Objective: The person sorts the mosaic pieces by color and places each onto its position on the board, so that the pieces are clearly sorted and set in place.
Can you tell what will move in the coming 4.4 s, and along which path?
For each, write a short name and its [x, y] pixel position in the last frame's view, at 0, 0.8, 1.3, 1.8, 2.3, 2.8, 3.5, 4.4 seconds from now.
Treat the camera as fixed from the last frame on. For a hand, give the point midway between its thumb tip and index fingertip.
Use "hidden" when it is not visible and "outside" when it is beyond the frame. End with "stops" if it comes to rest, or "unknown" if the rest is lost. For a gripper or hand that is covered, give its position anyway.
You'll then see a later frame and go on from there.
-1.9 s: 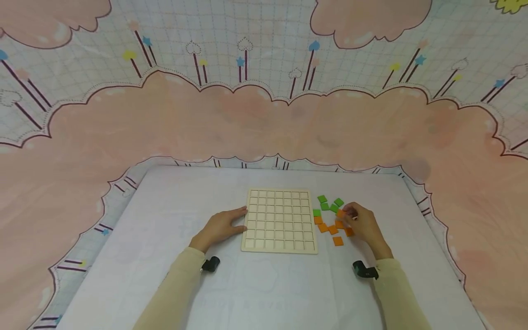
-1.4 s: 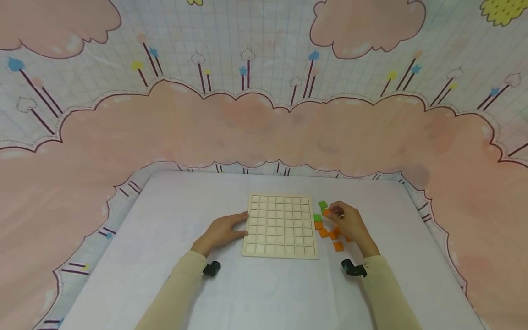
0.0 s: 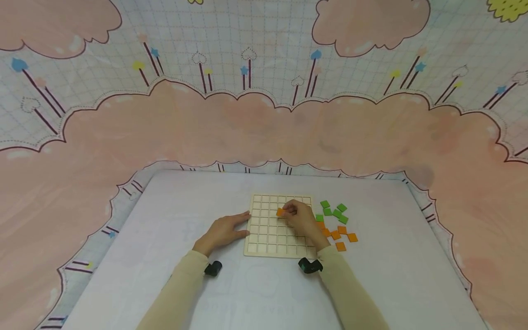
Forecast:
orange square mosaic tile: [280, 213] [260, 210] [256, 212] stops
right hand: [277, 212] [256, 208] [253, 209] [251, 211] [251, 211] [253, 210] [268, 206] [304, 209]

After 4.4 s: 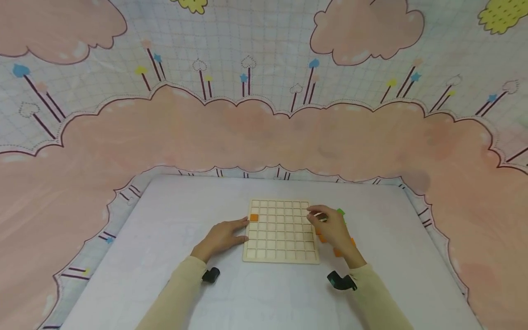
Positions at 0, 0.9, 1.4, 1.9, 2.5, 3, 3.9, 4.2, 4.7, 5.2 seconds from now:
orange square mosaic tile: [352, 242] [352, 242] [352, 242] [350, 242] [350, 242] [352, 242] [336, 231] [325, 228] [309, 221] [293, 219]
right hand: [302, 213] [332, 224] [343, 230] [346, 239] [345, 242] [348, 241] [331, 229] [319, 225] [304, 218] [288, 216]

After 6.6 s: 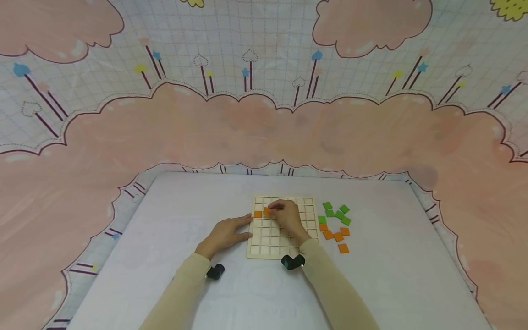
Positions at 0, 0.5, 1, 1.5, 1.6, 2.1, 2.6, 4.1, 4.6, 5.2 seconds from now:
right hand: [263, 209] [261, 211] [261, 214] [264, 211] [264, 210] [274, 206] [287, 210] [331, 234] [339, 243] [339, 247]

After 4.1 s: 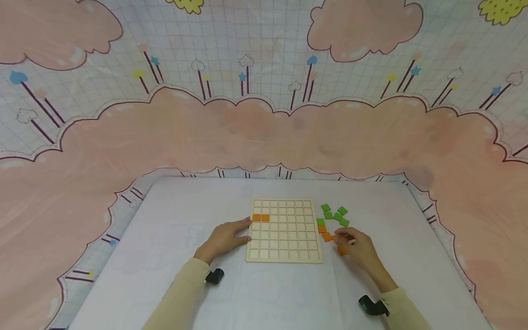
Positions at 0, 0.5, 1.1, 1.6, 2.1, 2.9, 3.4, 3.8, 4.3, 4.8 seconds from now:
orange square mosaic tile: [342, 250] [342, 250] [341, 249] [341, 251] [343, 251] [337, 235] [328, 225] [318, 221] [305, 216] [294, 214]
right hand: [330, 236] [337, 244] [337, 249] [338, 250] [338, 250] [331, 234] [322, 223] [312, 218] [300, 214] [289, 212]

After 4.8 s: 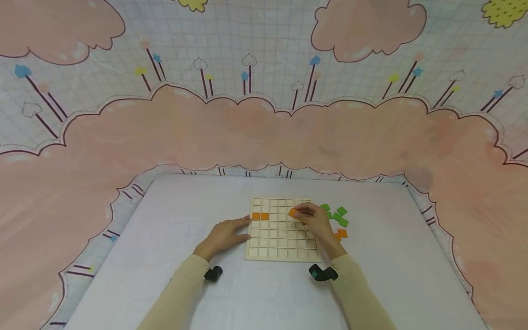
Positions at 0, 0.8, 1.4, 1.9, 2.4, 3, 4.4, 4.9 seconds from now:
orange square mosaic tile: [294, 214] [278, 212] [276, 214] stops
right hand: [289, 211] [274, 210] [270, 212] [269, 213] [269, 214] [272, 211] [293, 215] [307, 220]

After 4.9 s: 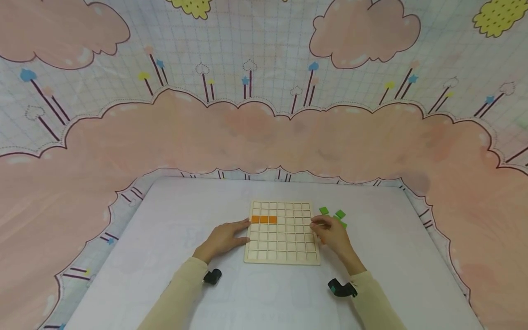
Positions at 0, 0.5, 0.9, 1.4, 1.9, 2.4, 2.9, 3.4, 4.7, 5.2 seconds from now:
orange square mosaic tile: [341, 236] [341, 236] [341, 236] [341, 236] [340, 235] [341, 235] [344, 235] [339, 228] [308, 219] [295, 217]
right hand: [306, 222] [317, 227] [325, 232] [335, 235] [338, 234] [337, 235] [340, 233] [336, 226] [304, 217] [292, 215]

